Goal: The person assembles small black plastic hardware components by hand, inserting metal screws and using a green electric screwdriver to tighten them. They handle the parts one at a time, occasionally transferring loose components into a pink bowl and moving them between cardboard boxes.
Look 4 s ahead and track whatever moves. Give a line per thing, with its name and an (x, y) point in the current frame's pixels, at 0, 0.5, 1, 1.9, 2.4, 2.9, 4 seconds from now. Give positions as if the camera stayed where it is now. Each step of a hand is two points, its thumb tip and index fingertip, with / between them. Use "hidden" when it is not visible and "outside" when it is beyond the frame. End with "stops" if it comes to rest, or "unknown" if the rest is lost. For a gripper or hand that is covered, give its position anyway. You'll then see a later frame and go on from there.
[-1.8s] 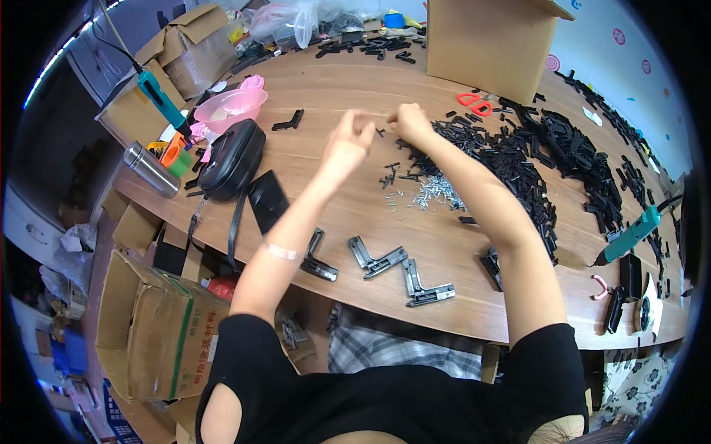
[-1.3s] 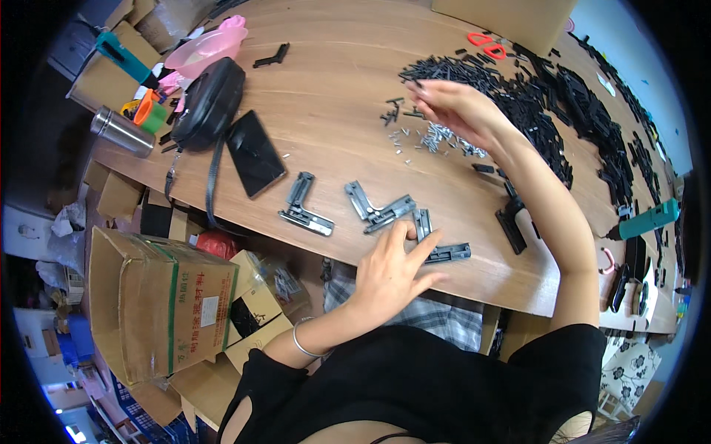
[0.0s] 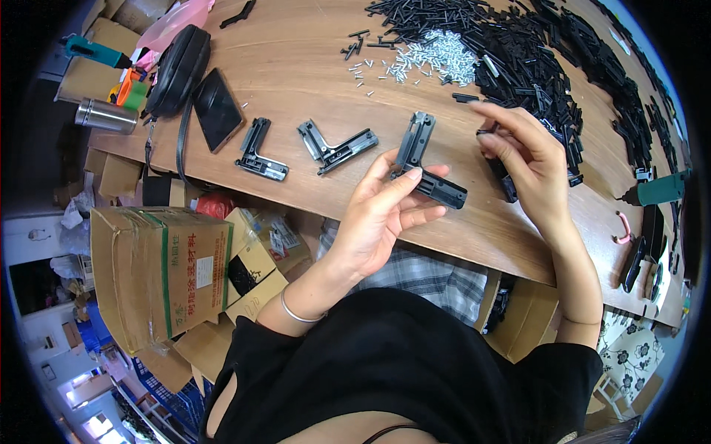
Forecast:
black L-shaped plastic shell: (500, 172) (500, 172) (500, 157) (491, 186) (504, 195) (506, 216) (528, 261)
black L-shaped plastic shell: (418, 172) (419, 163) (423, 168) (425, 158) stops
small black plastic pin: (484, 132) (515, 125) (508, 159) (491, 222) (489, 230) hidden hidden
left hand: (412, 167)/(421, 153) (407, 168)/(413, 135) (429, 185)/(415, 142) (464, 169)/(489, 148) (481, 191)/(498, 153) (496, 238)/(487, 150) (497, 285)/(538, 231)
right hand: (487, 139)/(481, 121) (520, 138)/(521, 121) (512, 171)/(514, 162) (499, 231)/(512, 213) (491, 238)/(507, 225) (543, 217)/(534, 148) (494, 243)/(489, 240)

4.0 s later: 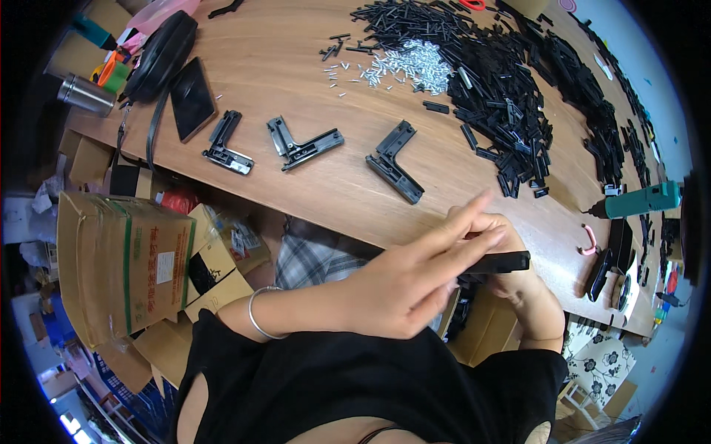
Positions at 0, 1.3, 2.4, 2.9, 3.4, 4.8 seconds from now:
black L-shaped plastic shell: (489, 263) hidden (462, 215) stops
black L-shaped plastic shell: (389, 162) (385, 158) (386, 193) stops
left hand: (457, 287)/(500, 235) (366, 204)/(353, 156) (379, 207)/(368, 141) (372, 350)/(388, 317) outside outside
right hand: (455, 247)/(450, 244) (406, 191)/(406, 153) (419, 230)/(410, 206) (494, 86)/(494, 78) (482, 88)/(481, 67) (538, 108)/(542, 97)

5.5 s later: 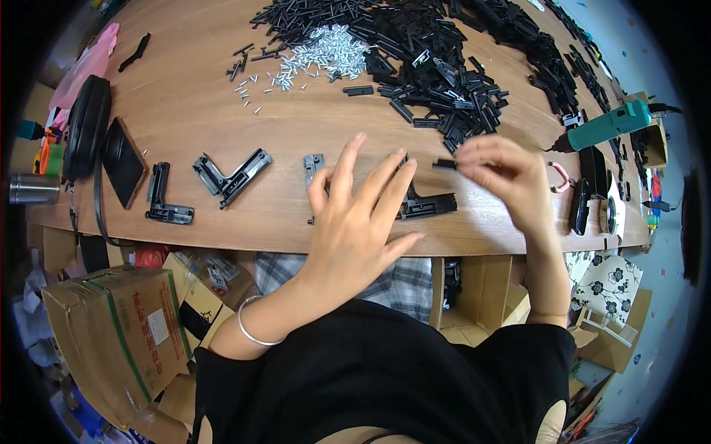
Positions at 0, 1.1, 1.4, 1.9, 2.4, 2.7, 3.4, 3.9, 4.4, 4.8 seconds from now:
black L-shaped plastic shell: (314, 178) (314, 178) (314, 178) (314, 178) (314, 178) (332, 200) stops
black L-shaped plastic shell: (228, 183) (228, 183) (228, 183) (228, 183) (228, 183) (228, 183) (228, 183) (228, 183) (228, 183) (255, 177)
small flat black plastic piece: (446, 164) (421, 210) (412, 209) hidden hidden hidden hidden hidden hidden hidden
small flat black plastic piece: hidden hidden hidden hidden (487, 55) (374, 158) (344, 208) hidden hidden hidden
left hand: (413, 237)/(408, 168) (409, 225)/(406, 167) (407, 223)/(402, 171) (372, 230)/(353, 159) (349, 229)/(336, 152) (333, 223)/(321, 147) (338, 224)/(329, 151) (340, 222)/(328, 157) (261, 202)/(234, 167) (265, 193)/(243, 162)
right hand: (468, 171)/(462, 161) (449, 226)/(436, 210) (435, 233)/(427, 215) (503, 81)/(501, 70) (482, 61)/(481, 45) (403, 163)/(396, 146) (377, 218)/(361, 204) (391, 147)/(377, 135) (473, 38)/(470, 30) (469, 29)/(461, 21)

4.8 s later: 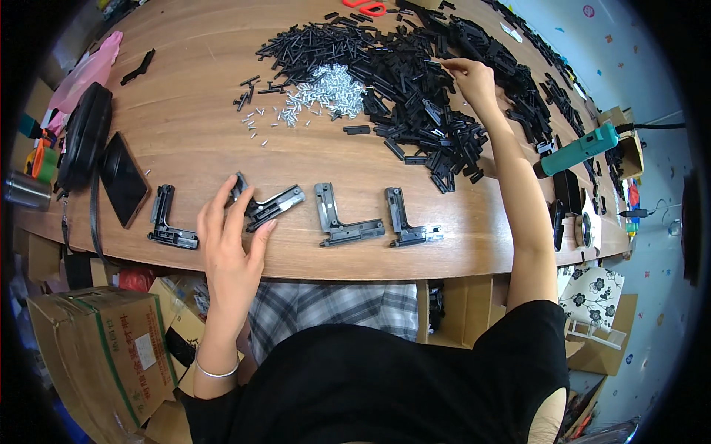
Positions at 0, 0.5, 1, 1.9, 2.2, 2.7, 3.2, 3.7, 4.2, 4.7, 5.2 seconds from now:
black L-shaped plastic shell: (260, 208) (277, 203) (277, 204) (273, 203) (274, 204) (274, 202) (281, 200) stops
black L-shaped plastic shell: (164, 228) (164, 228) (164, 228) (164, 228) (164, 228) (164, 228) (164, 228) (164, 228) (195, 217) (224, 215) (225, 220)
small flat black plastic piece: hidden hidden (430, 65) (280, 209) (282, 207) (278, 209) hidden hidden hidden hidden hidden
left hand: (268, 223)/(248, 192) (283, 225)/(262, 182) (285, 225)/(264, 184) (289, 224)/(254, 170) (288, 225)/(254, 171) (287, 223)/(255, 171) (291, 218)/(261, 170) (188, 246)/(164, 210) (208, 234)/(192, 215) (232, 233)/(207, 199) (219, 224)/(204, 202)
right hand: (452, 68)/(445, 61) (423, 62)/(427, 54) (433, 71)/(430, 61) (305, 214)/(293, 200) (306, 213)/(294, 199) (302, 218)/(290, 203) (387, 101)/(384, 85) (417, 94)/(411, 78) (384, 105)/(387, 92) (390, 34)/(395, 31) (395, 38)/(401, 33)

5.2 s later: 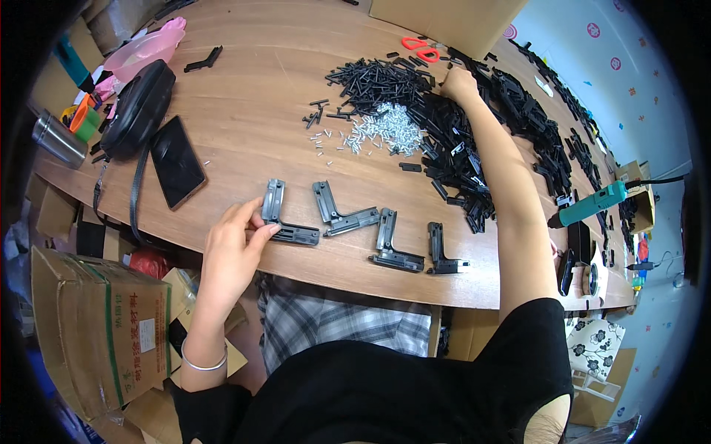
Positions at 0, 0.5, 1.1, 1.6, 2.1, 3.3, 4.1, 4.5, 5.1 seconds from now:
black L-shaped plastic shell: (279, 224) (252, 211) (262, 206) (253, 213) (373, 218) (279, 218) (280, 221) (277, 218) (286, 210)
small black plastic pin: hidden hidden (425, 64) (450, 129) (391, 225) hidden hidden hidden hidden
small flat black plastic piece: hidden hidden hidden hidden hidden (461, 162) (434, 160) hidden hidden
left hand: (272, 227)/(260, 204) (246, 220)/(239, 202) (258, 219)/(244, 198) (246, 225)/(246, 210) (360, 230)/(360, 207) (268, 230)/(255, 194) (275, 227)/(274, 207) (274, 229)/(272, 207) (265, 228)/(273, 203)
right hand: (445, 84)/(449, 81) (434, 78)/(441, 74) (430, 71)/(425, 65) (450, 130)/(452, 123) (417, 232)/(406, 212) (466, 166)/(465, 150) (442, 150)/(439, 147) (465, 150)/(461, 142) (471, 131)/(464, 120)

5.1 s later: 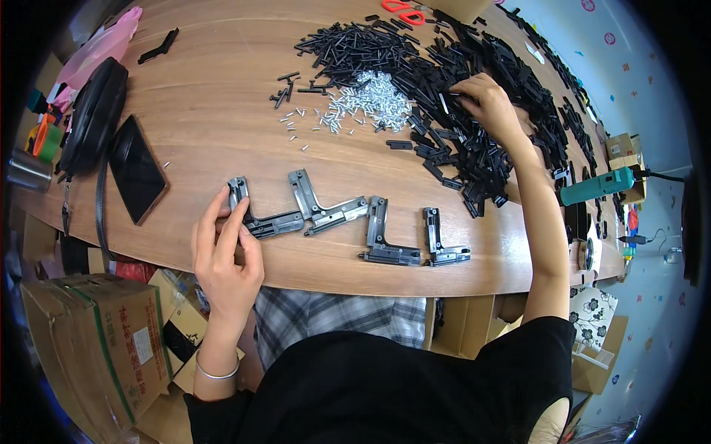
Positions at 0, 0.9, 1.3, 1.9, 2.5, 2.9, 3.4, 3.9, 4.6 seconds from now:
black L-shaped plastic shell: (254, 220) (218, 241) (224, 239) (315, 242) stops
green electric screwdriver: (595, 186) (595, 186) (595, 186) (590, 175) (599, 171) (579, 240) (554, 271) (545, 261) (565, 215)
small flat black plastic piece: (450, 94) (265, 225) (249, 230) hidden hidden hidden hidden hidden hidden
small silver screw: hidden hidden hidden hidden hidden (443, 237) (464, 268) hidden hidden
left hand: (238, 231)/(242, 203) (241, 234)/(248, 200) (236, 243)/(248, 203) (318, 117)/(312, 102) (387, 141)/(383, 134) (441, 248)/(436, 235) (443, 267)/(448, 213) (435, 262)/(433, 208) (321, 121)/(300, 100)
right hand: (463, 99)/(455, 88) (292, 229)/(277, 216) (288, 261)/(264, 233) (560, 168)/(590, 172) (548, 170)/(576, 150) (551, 220)/(555, 192) (532, 252)/(525, 224) (497, 247)/(518, 210) (544, 196)/(550, 172)

